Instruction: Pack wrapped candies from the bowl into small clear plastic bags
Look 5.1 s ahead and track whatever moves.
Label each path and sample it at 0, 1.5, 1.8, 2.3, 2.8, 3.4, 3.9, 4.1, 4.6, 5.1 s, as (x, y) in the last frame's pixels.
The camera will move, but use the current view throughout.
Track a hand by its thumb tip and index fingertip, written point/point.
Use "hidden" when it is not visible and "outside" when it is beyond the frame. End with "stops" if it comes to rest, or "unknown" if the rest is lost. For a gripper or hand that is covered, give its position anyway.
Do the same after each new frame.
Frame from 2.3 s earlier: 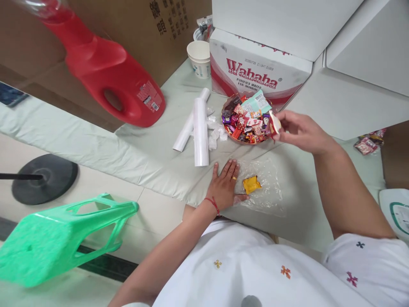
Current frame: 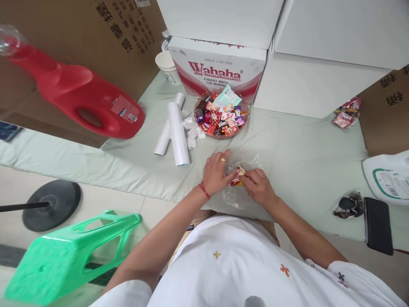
red and white wrapped candy: (237, 176) (239, 177) (243, 178) (236, 182) (236, 183) (238, 181) (235, 184) (233, 183) stops
yellow wrapped candy: (239, 182) (247, 179) (247, 183) hidden hidden (246, 177) (239, 173) hidden hidden hidden
clear plastic bag: (241, 184) (249, 187) (249, 189) (239, 184) (238, 183) (243, 180) (239, 179) (236, 180) stops
left hand: (236, 167)/(231, 154) (232, 196)/(243, 186) (230, 195)/(243, 177) (241, 204)/(236, 175) (224, 181)/(230, 175) (229, 186)/(242, 177) (229, 187)/(228, 182) (227, 185)/(225, 181) (226, 178)/(228, 174) (228, 190)/(224, 195)
right hand: (246, 180)/(237, 178) (257, 204)/(253, 195) (255, 195)/(250, 195) (239, 174)/(237, 175) (238, 175)/(236, 175) (253, 170)/(251, 163) (242, 182)/(235, 180) (244, 181)/(234, 178) (240, 181)/(231, 179) (241, 180)/(230, 178)

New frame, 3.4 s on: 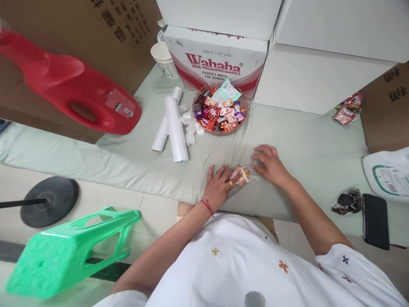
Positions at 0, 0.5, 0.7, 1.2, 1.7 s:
yellow wrapped candy: (246, 174) (238, 170) hidden hidden hidden
clear plastic bag: (242, 177) (239, 175) (236, 176) stops
left hand: (228, 183)/(241, 173) (228, 184)/(228, 178) (227, 182)/(224, 178) (226, 175)/(227, 170) (228, 187)/(223, 192)
right hand: (253, 166)/(251, 159) (241, 179)/(234, 177) (243, 177)/(233, 174) (240, 177)/(230, 176) (241, 177)/(229, 174)

